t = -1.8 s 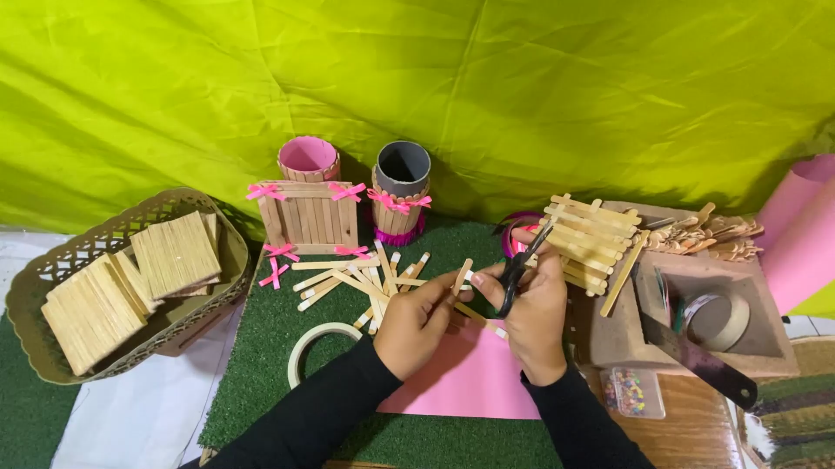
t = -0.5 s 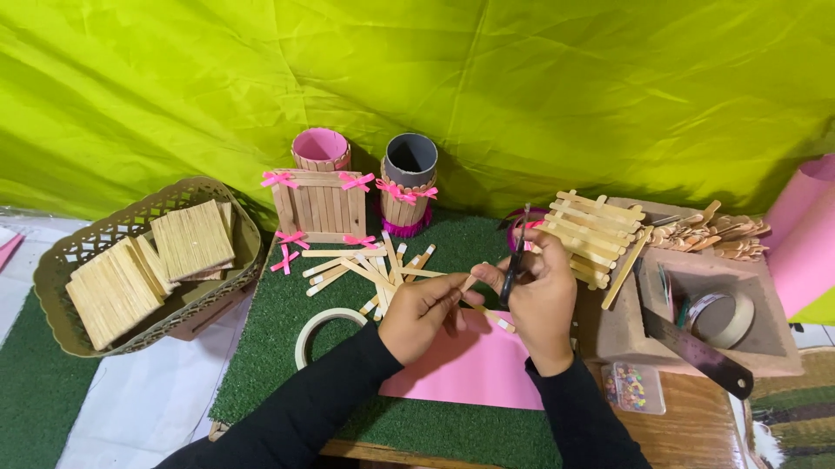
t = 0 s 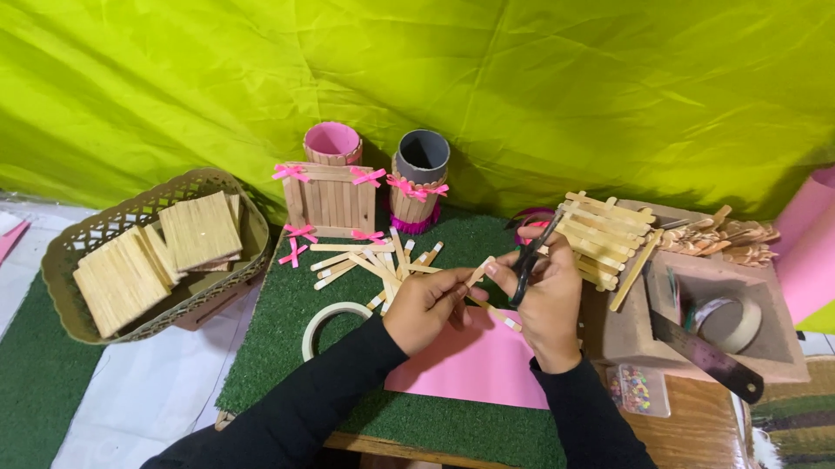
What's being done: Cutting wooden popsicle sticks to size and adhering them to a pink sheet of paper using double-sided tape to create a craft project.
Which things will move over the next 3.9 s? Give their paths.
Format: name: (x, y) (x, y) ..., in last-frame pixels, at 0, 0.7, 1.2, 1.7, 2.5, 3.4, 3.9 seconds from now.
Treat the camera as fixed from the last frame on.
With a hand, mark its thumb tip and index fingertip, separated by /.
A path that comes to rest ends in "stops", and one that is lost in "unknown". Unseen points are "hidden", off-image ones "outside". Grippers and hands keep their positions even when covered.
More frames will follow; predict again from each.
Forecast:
black-handled scissors: (530, 258) (494, 252) (514, 263) (477, 264) (513, 292) (514, 268) (484, 301)
white double-sided tape roll: (339, 336) (340, 334) (338, 338) (347, 337) (426, 305) (428, 312) (420, 296)
popsicle stick with taped ends: (475, 278) (438, 295) (450, 290) (459, 351) stops
left hand: (460, 288)/(477, 272) (394, 340)/(387, 309) (444, 299)/(451, 295) (378, 365)/(370, 327) (414, 359)/(436, 324) (449, 328)/(455, 312) (434, 312)/(446, 283)
right hand: (482, 268)/(522, 229) (466, 270)/(478, 234) (467, 284)/(483, 236) (460, 278)/(470, 247) (467, 313)/(481, 266) (474, 293)/(488, 262) (471, 340)/(477, 286)

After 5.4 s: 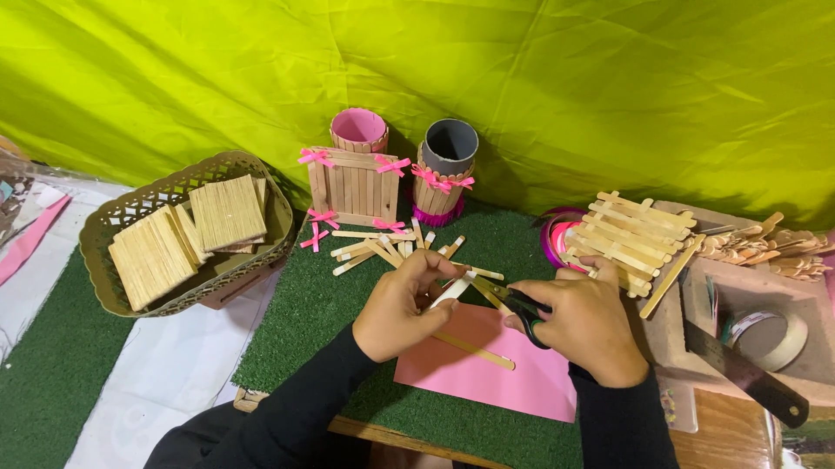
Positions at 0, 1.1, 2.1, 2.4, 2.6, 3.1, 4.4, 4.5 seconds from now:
black-handled scissors: (513, 304) (514, 306) (510, 288) (546, 273) (532, 276) (534, 275) (536, 302) (531, 311)
white double-sided tape roll: (440, 292) (438, 285) (440, 282) (445, 294) (434, 278) (429, 278) (419, 280) (421, 276)
left hand: (453, 304)/(449, 273) (452, 292)/(474, 274) (452, 290)/(458, 222) (461, 314)/(460, 258) (471, 319)/(476, 302) (466, 336)/(469, 329) (460, 323)/(451, 326) (461, 317)/(454, 319)
right hand: (511, 323)/(515, 293) (515, 319)/(524, 298) (481, 320)/(523, 259) (504, 296)/(512, 274) (497, 297)/(503, 276) (503, 297)/(498, 271) (484, 305)/(514, 285) (482, 302)/(519, 285)

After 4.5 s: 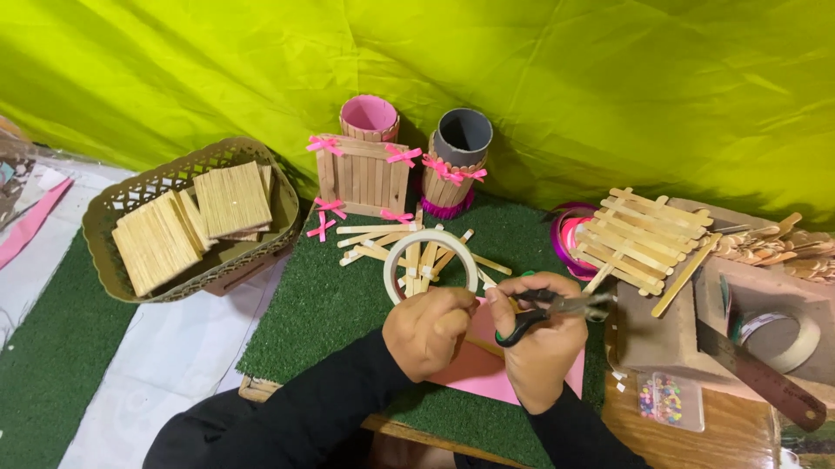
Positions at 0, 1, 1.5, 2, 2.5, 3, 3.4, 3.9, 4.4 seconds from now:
black-handled scissors: (541, 307) (599, 264) (632, 277) (532, 313) (522, 311) (506, 313) (504, 304) (561, 278) (483, 332)
white double-sided tape roll: (431, 270) (377, 289) stops
popsicle stick with taped ends: (480, 344) (487, 341) (476, 256) (502, 264) (499, 266) (498, 264) (512, 260) (491, 251) (485, 311)
left hand: (470, 312)/(464, 314) (448, 311)/(440, 320) (444, 297)/(448, 292) (471, 299)/(479, 307) (470, 307)/(475, 310) (471, 309)/(474, 310) (474, 305)/(480, 311) (451, 291)/(457, 281) (474, 317)/(478, 320)
right hand: (491, 297)/(530, 281) (533, 270)/(574, 242) (565, 277)/(611, 246) (488, 322)/(514, 264) (484, 326)/(505, 266) (488, 324)/(497, 272) (489, 313)/(510, 270) (515, 284)/(570, 247) (460, 341)/(494, 293)

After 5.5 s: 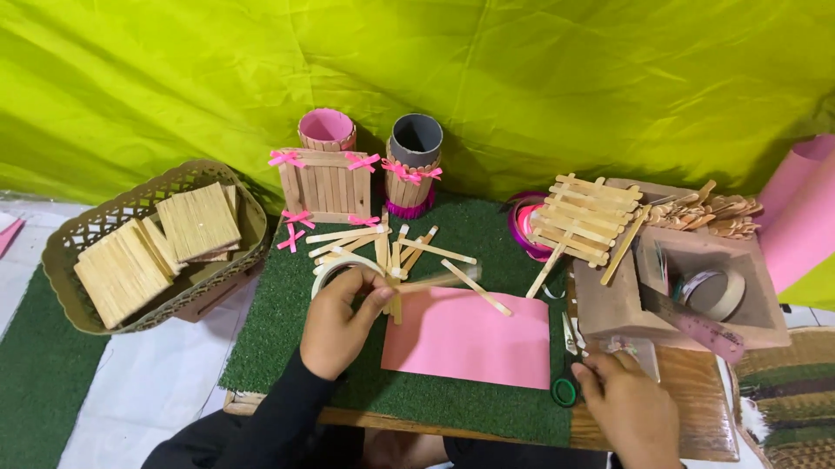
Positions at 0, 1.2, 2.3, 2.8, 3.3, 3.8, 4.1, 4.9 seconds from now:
black-handled scissors: (570, 361) hidden (563, 384) stops
popsicle stick with taped ends: (437, 280) (389, 273) stops
popsicle stick with taped ends: (476, 287) (476, 287) (521, 261) (437, 309) (434, 302) (432, 306) (453, 320) (444, 309)
pink paper sheet: (467, 336) (482, 338) (494, 327) (501, 326) (493, 328) stops
left hand: (386, 295)/(383, 294) (362, 281)/(347, 283) (442, 360)/(444, 336) (434, 360)/(437, 342) (438, 352)/(433, 342) (436, 361)/(422, 344) (442, 360)/(424, 331) (428, 357)/(427, 332)
right hand: (580, 373)/(590, 368) (491, 319)/(489, 298) (542, 252)/(553, 200) (443, 309)/(441, 268) (443, 307)/(441, 281) (428, 301)/(440, 280) (438, 297)/(441, 282) (460, 299)/(445, 303)

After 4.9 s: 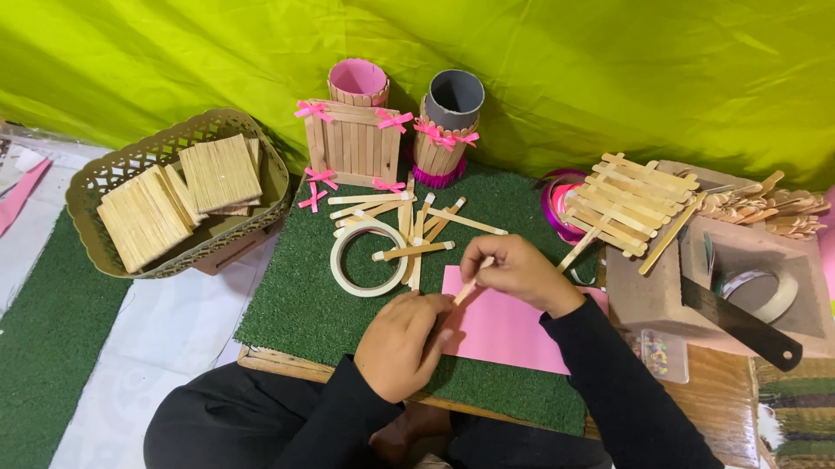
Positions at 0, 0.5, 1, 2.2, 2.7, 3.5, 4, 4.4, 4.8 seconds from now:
popsicle stick with taped ends: (468, 287) (459, 282) (463, 267) (466, 316) (466, 307) (467, 270) (471, 261) (471, 272) (471, 281)
woven popsicle stick fan: (633, 203) (633, 203) (633, 203) (645, 190) (561, 120) (566, 111) stops
left hand: (446, 334)/(447, 309) (449, 325)/(433, 281) (448, 289)/(451, 275) (459, 328)/(467, 315) (460, 323)/(465, 313) (462, 294)/(462, 283) (467, 290)/(471, 258) (464, 291)/(476, 248) (463, 298)/(481, 255)
right hand: (484, 278)/(468, 280) (476, 265)/(471, 230) (480, 267)/(487, 237) (561, 274)/(567, 268) (519, 206)/(529, 202) (474, 272)/(475, 236) (477, 263)/(476, 255) (489, 259)/(492, 238) (486, 267)/(489, 258)

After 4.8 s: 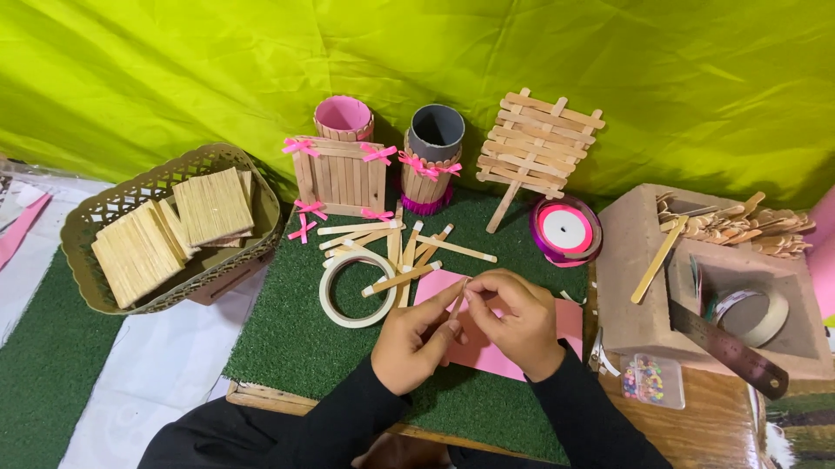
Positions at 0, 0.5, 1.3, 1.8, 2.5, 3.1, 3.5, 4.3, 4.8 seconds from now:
popsicle stick with taped ends: (455, 313) (451, 331) (452, 332) (452, 337) (461, 327) (457, 340) (461, 332) (466, 316) (469, 320)
left hand: (449, 329)/(466, 285) (455, 335)/(470, 288) (457, 336)/(472, 291) (461, 339)/(477, 296) (454, 343)/(478, 301) (463, 347)/(482, 304) (463, 349)/(479, 305) (472, 326)/(493, 277) (471, 337)/(494, 295)
right hand: (470, 297)/(472, 289) (471, 301)/(474, 291) (471, 305)/(474, 293) (470, 314)/(476, 305) (483, 304)/(487, 302) (478, 306)/(487, 302) (477, 314)/(482, 303) (495, 289)/(503, 279) (500, 295)/(503, 289)

